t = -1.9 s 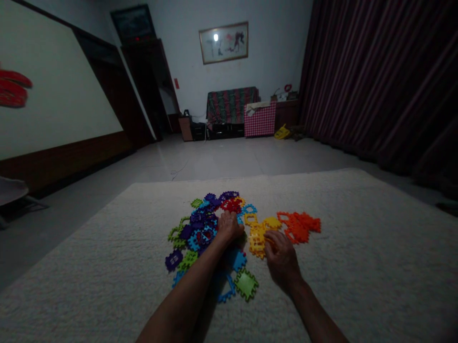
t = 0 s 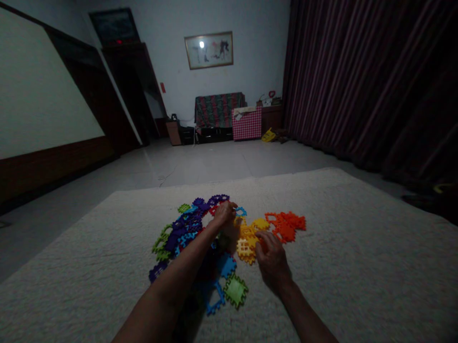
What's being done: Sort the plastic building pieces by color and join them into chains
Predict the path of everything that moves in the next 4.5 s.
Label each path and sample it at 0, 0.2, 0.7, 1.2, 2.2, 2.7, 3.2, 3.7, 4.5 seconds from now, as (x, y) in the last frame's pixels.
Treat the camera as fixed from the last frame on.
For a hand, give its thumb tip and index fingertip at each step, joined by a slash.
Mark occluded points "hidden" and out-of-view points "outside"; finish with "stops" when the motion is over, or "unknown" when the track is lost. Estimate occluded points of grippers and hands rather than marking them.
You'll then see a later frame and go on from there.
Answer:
light blue frame piece: (240, 212) (241, 212) (226, 217) hidden hidden hidden hidden hidden hidden
left hand: (232, 212)/(236, 207) (235, 211)/(237, 207) (218, 208)/(217, 206) (222, 221)/(225, 216) (222, 292)/(226, 269) (222, 264)/(227, 258) (213, 278)/(215, 275) (243, 220)/(244, 212) (258, 222)/(260, 220)
right hand: (260, 243)/(255, 235) (260, 244)/(254, 236) (259, 244)/(253, 238) (258, 243)/(253, 237) (245, 254)/(246, 239) (245, 255)/(246, 240) (246, 255)/(246, 239) (251, 259)/(246, 240) (281, 238)/(280, 216)

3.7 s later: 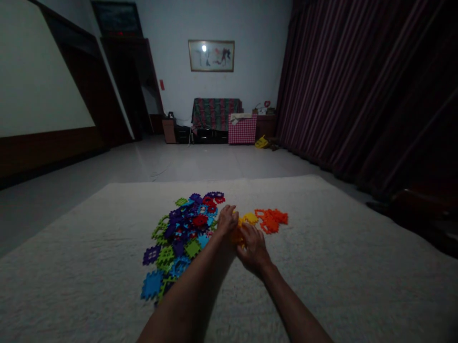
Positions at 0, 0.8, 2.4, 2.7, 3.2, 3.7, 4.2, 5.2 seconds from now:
orange square frame piece: (260, 213) (260, 213) (260, 213) (260, 213) (260, 212) (284, 203) stops
yellow square frame piece: (235, 215) hidden hidden hidden hidden (259, 214) stops
left hand: (236, 213)/(237, 207) (248, 215)/(250, 214) (248, 201)/(249, 205) (249, 203)/(250, 206) stops
right hand: (241, 244)/(238, 229) (267, 230)/(267, 212) (273, 219)/(270, 208) (276, 220)/(273, 214) (266, 219)/(260, 215) (288, 206)/(283, 198) (280, 207)/(285, 201) (295, 222)/(286, 211)

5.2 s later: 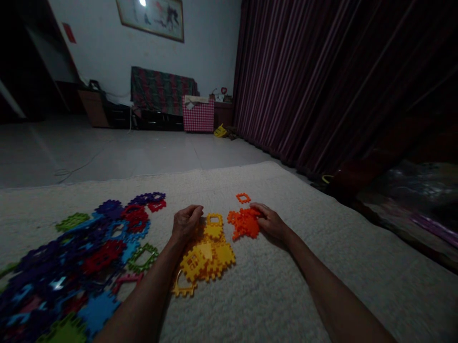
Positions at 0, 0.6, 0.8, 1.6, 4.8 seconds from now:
orange solid square tile: (246, 222) (246, 222) (248, 223) hidden (242, 195)
right hand: (259, 221)/(248, 208) (260, 225)/(249, 213) (253, 239)/(247, 221) unknown

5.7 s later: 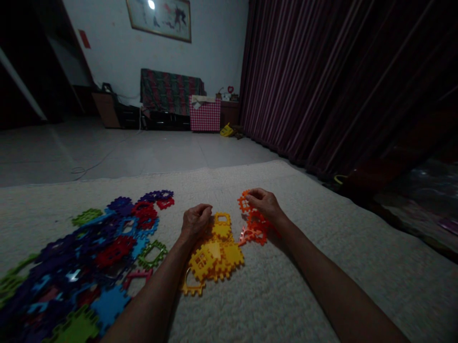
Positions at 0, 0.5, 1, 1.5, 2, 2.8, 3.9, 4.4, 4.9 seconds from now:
orange cut-out square piece: (246, 204) (242, 207) (251, 191) stops
orange triangle piece: hidden hidden hidden hidden hidden (253, 217) (250, 208) (247, 209) (244, 212)
right hand: (245, 196)/(246, 197) (242, 213)/(241, 205) (248, 193)/(249, 186) (249, 194)/(251, 189) (248, 199)/(250, 190) (257, 218)/(256, 216) (256, 201)/(252, 197) (252, 204)/(249, 202) (247, 208)/(249, 201)

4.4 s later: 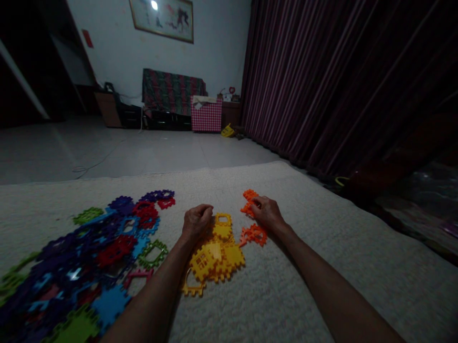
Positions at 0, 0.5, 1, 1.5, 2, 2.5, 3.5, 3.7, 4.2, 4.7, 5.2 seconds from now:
orange open frame piece: hidden (252, 207) (251, 208) (248, 206) (246, 209) (259, 201) (264, 206) (265, 202) (253, 191) (247, 204) (248, 208)
right hand: (253, 205)/(250, 203) (248, 209)/(250, 202) (248, 216)/(246, 205) (246, 215)/(243, 199) (246, 217)/(241, 201) (256, 209)/(252, 194) (260, 210)/(265, 199) (262, 207)/(266, 196) (251, 194)/(252, 183) (247, 210)/(243, 196) (245, 215)/(243, 199)

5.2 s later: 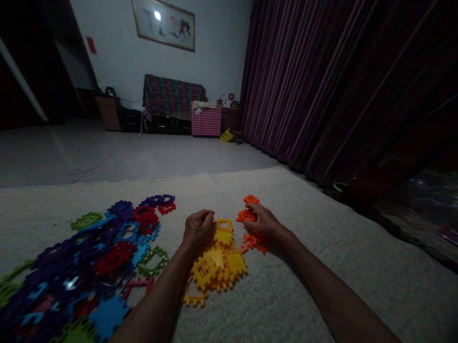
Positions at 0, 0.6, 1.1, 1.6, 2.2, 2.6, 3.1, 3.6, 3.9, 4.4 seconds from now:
orange open frame piece: (249, 213) (260, 202) (252, 198) stops
small orange toothed piece: (277, 236) (277, 236) (277, 236) (277, 236) (277, 236) (280, 232) (281, 229) (285, 226) (287, 224) (282, 224)
right hand: (246, 221)/(244, 205) (257, 208)/(258, 196) (249, 202)/(253, 192) (247, 204)/(254, 195) (266, 218)/(262, 210) (280, 241)/(267, 228) (270, 230)/(266, 222) (270, 230)/(267, 223) (272, 232)/(268, 221) (271, 228)/(266, 230)

